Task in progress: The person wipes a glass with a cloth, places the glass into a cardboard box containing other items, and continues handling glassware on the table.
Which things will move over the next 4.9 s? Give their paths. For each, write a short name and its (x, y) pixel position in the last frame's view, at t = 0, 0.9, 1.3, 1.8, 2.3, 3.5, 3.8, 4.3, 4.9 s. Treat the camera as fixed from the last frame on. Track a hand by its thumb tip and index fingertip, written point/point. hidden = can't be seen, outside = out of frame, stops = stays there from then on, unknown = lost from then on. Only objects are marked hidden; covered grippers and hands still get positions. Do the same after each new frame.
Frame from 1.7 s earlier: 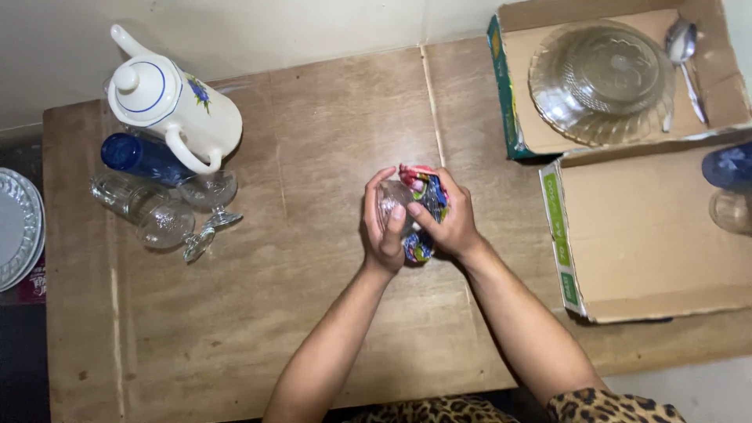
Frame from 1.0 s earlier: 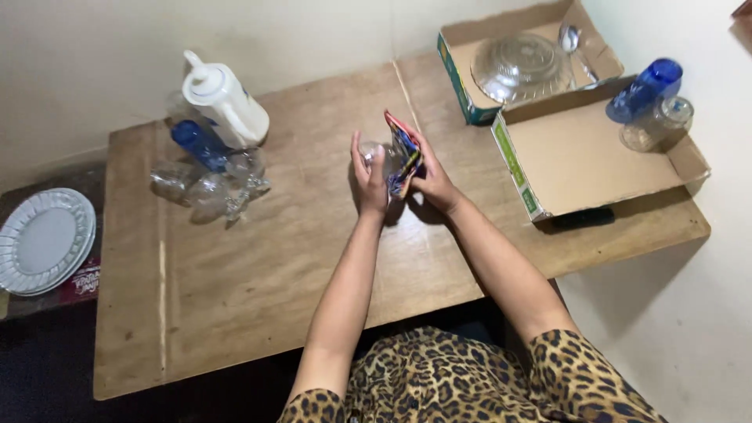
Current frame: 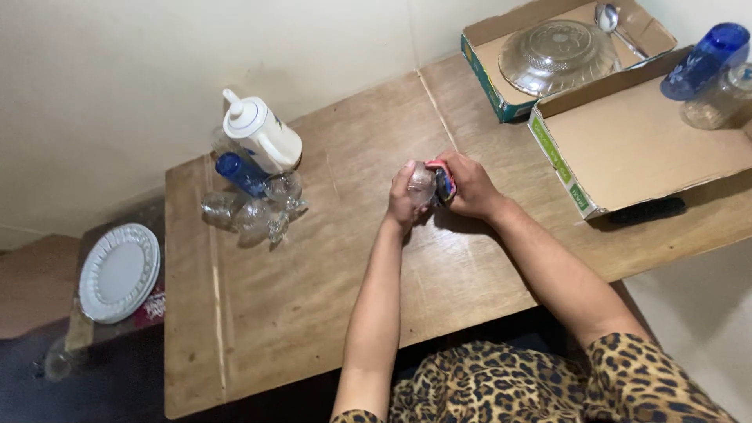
clear stemmed dessert glass: (421, 186) (413, 190) (416, 208) (421, 210) (421, 197) (420, 195) (423, 196) (423, 202) (416, 196)
colorful patterned cloth: (442, 181) (434, 177) (433, 196) (447, 197) (448, 199) (434, 181) (446, 195) (453, 209) (438, 185)
left hand: (414, 161)/(431, 169) (437, 200)/(393, 164) (442, 224)/(422, 200) (438, 218)/(415, 188) (423, 191)/(423, 175) (424, 186)/(414, 170) (425, 187)/(425, 174) (425, 191)/(430, 180) (431, 203)/(413, 174)
right hand: (438, 187)/(433, 165) (431, 196)/(419, 170) (432, 213)/(410, 188) (433, 210)/(428, 196) (431, 204)/(438, 191) (432, 198)/(433, 181) (440, 200)/(433, 181) (438, 204)/(441, 195) (435, 201)/(435, 188)

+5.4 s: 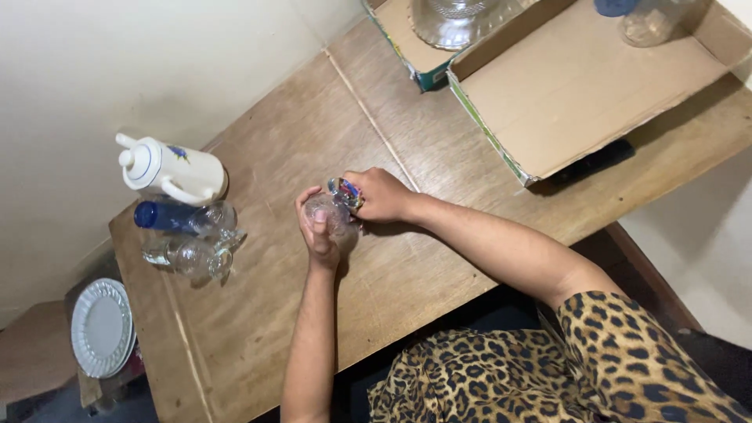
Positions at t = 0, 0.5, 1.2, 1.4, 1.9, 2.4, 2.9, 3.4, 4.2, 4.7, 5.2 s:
clear stemmed dessert glass: (329, 216) (327, 219) (357, 222) (362, 219) (352, 223) (343, 224) (344, 224) (338, 240) (348, 238) stops
colorful patterned cloth: (345, 194) (349, 216) (375, 208) (378, 211) (370, 203) (365, 202) (363, 206) (372, 229) (375, 210) (371, 204) (381, 225)
left hand: (322, 214)/(317, 187) (313, 215)/(333, 188) (338, 201)/(366, 208) (347, 205)/(366, 204) (353, 221)/(351, 199) (355, 227)/(340, 198) (356, 226)/(342, 199) (328, 230)/(352, 207) (374, 244)/(335, 213) (369, 234)/(333, 207) (341, 223)/(357, 204)
right hand: (353, 209)/(352, 194) (347, 220)/(331, 202) (373, 216)/(370, 215) (368, 209)/(366, 205) (378, 214)/(357, 197) (380, 210)/(365, 193) (369, 214)/(358, 196) (363, 234)/(358, 230) (374, 227)/(361, 209) (360, 223)/(369, 203) (370, 223)/(362, 215)

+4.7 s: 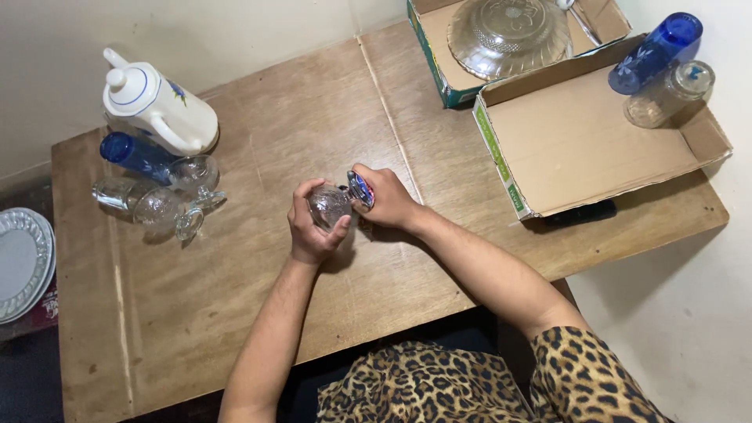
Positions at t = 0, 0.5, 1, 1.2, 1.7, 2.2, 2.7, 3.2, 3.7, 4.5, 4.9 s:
clear stemmed dessert glass: (331, 206) (334, 211) (346, 210) (346, 207) (349, 204) (342, 201) (343, 198) (340, 203) (349, 208) (348, 207) (361, 178)
colorful patterned cloth: (360, 190) (365, 213) (377, 210) (375, 200) (382, 187) (375, 181) (375, 177) (368, 183) (348, 183) (349, 212) (339, 203)
left hand: (354, 218)/(324, 182) (330, 199)/(348, 186) (350, 207)/(354, 189) (358, 217)/(350, 186) (365, 221)/(345, 183) (360, 212)/(337, 177) (364, 211)/(338, 174) (352, 218)/(340, 174) (370, 217)/(337, 178) (371, 235)/(341, 169) (345, 200)/(307, 169)
right hand: (345, 206)/(357, 189) (354, 209)/(349, 198) (360, 205)/(364, 199) (357, 210)/(366, 192) (370, 193)/(376, 186) (359, 185)/(366, 175) (358, 186)/(356, 167) (358, 189)/(354, 161) (361, 205)/(357, 195) (363, 205)/(368, 196) (379, 189)/(383, 182)

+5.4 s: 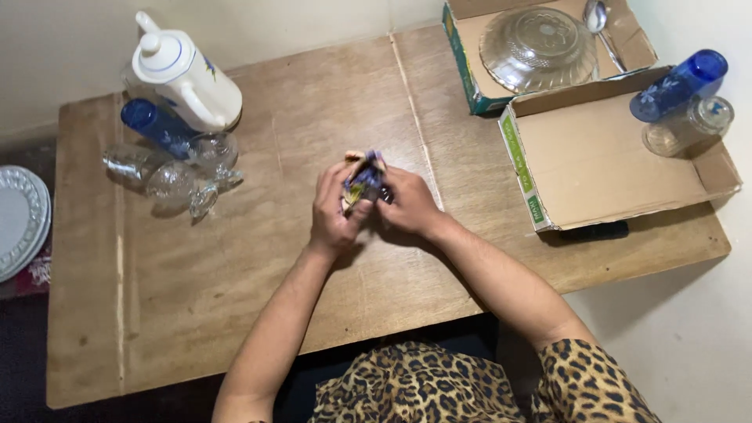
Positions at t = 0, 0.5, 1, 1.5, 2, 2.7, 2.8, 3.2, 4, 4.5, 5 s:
clear stemmed dessert glass: (371, 184) (380, 184) (374, 194) (381, 173) (366, 188) (385, 176) (388, 178) (391, 182) (388, 186) (377, 191) (379, 195)
colorful patterned cloth: (362, 181) (371, 177) (361, 195) (367, 169) (352, 166) (367, 163) (370, 169) (380, 180) (374, 182) (371, 183) (369, 195)
left hand: (371, 203)/(360, 169) (387, 208)/(376, 196) (385, 206)/(362, 211) (361, 194)/(364, 169) (355, 184)/(361, 164) (379, 201)/(382, 190) (390, 211)/(388, 199) (395, 217)/(388, 202) (406, 227)/(390, 212) (389, 216)/(379, 204) (345, 202)/(376, 210)
right hand: (375, 201)/(379, 195) (368, 199)/(392, 194) (371, 205)/(388, 201) (377, 185)/(393, 185) (382, 197)/(388, 191) (388, 186)/(398, 185) (388, 185)/(402, 186) (384, 188)/(401, 189) (388, 187)/(400, 187) (399, 193)/(398, 187) (404, 196)/(400, 186)

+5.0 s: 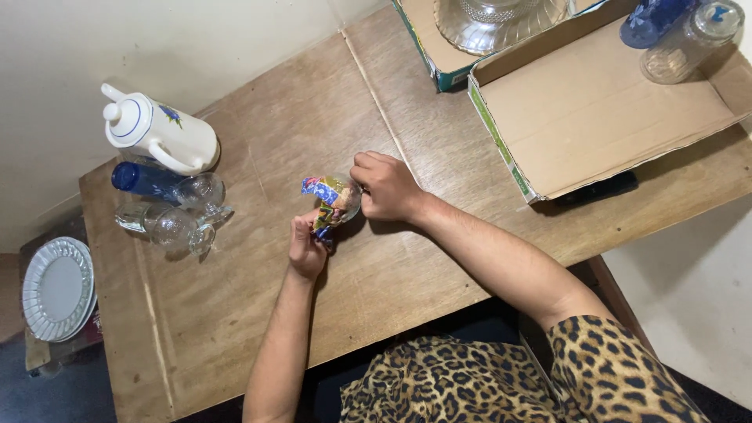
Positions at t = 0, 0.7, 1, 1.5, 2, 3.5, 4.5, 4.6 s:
clear stemmed dessert glass: (345, 199) (351, 190) (344, 204) (345, 200) (341, 220) (356, 219) (353, 208) (353, 207)
colorful patterned cloth: (327, 206) (339, 194) (334, 212) (334, 221) (317, 219) (345, 215) (335, 212) (336, 210)
left hand: (302, 219)/(340, 217) (349, 223)/(354, 213) (349, 226)/(334, 209) (331, 212)/(331, 231) (306, 205)/(319, 226) (342, 216)/(341, 220) (337, 199)/(336, 231) (337, 199)/(335, 228)
right hand: (372, 194)/(363, 185) (353, 195)/(365, 190) (338, 233)/(354, 214) (353, 216)/(365, 204) (349, 204)/(357, 208) (351, 218)/(370, 212) (371, 199)/(368, 199) (372, 197)/(370, 198)

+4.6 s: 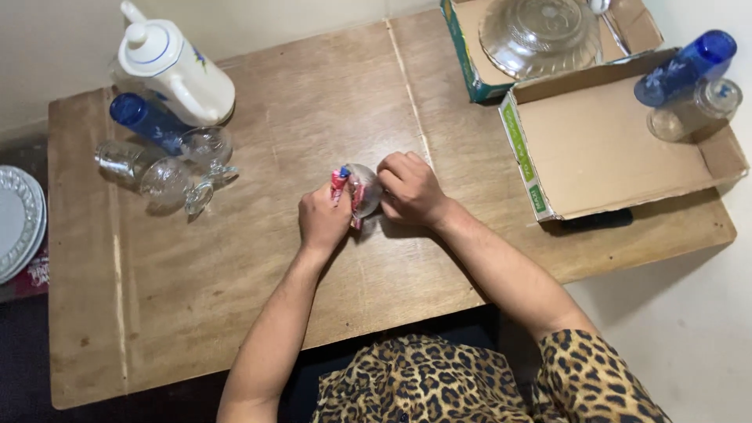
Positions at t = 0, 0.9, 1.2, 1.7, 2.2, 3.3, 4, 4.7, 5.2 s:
clear stemmed dessert glass: (365, 190) (372, 180) (374, 181) (371, 182) (380, 183) (381, 184) (376, 183) (376, 176) (378, 183)
colorful patterned cloth: (347, 190) (356, 153) (356, 159) (360, 183) (371, 196) (365, 195) (358, 195) (359, 193) (376, 173)
left hand: (351, 179)/(342, 209) (362, 194)/(365, 180) (371, 219)/(364, 173) (377, 214)/(376, 206) (366, 195)/(369, 222) (385, 211)/(376, 231) (380, 204)/(369, 229) (380, 208)/(372, 209) (376, 203)/(372, 169)
right hand: (385, 185)/(384, 185) (394, 184)/(393, 178) (396, 186)/(394, 179) (397, 185)/(394, 178) (408, 179)/(400, 173) (406, 189)/(402, 180) (399, 191)/(398, 182) (395, 185)/(394, 179) (379, 189)/(385, 183)

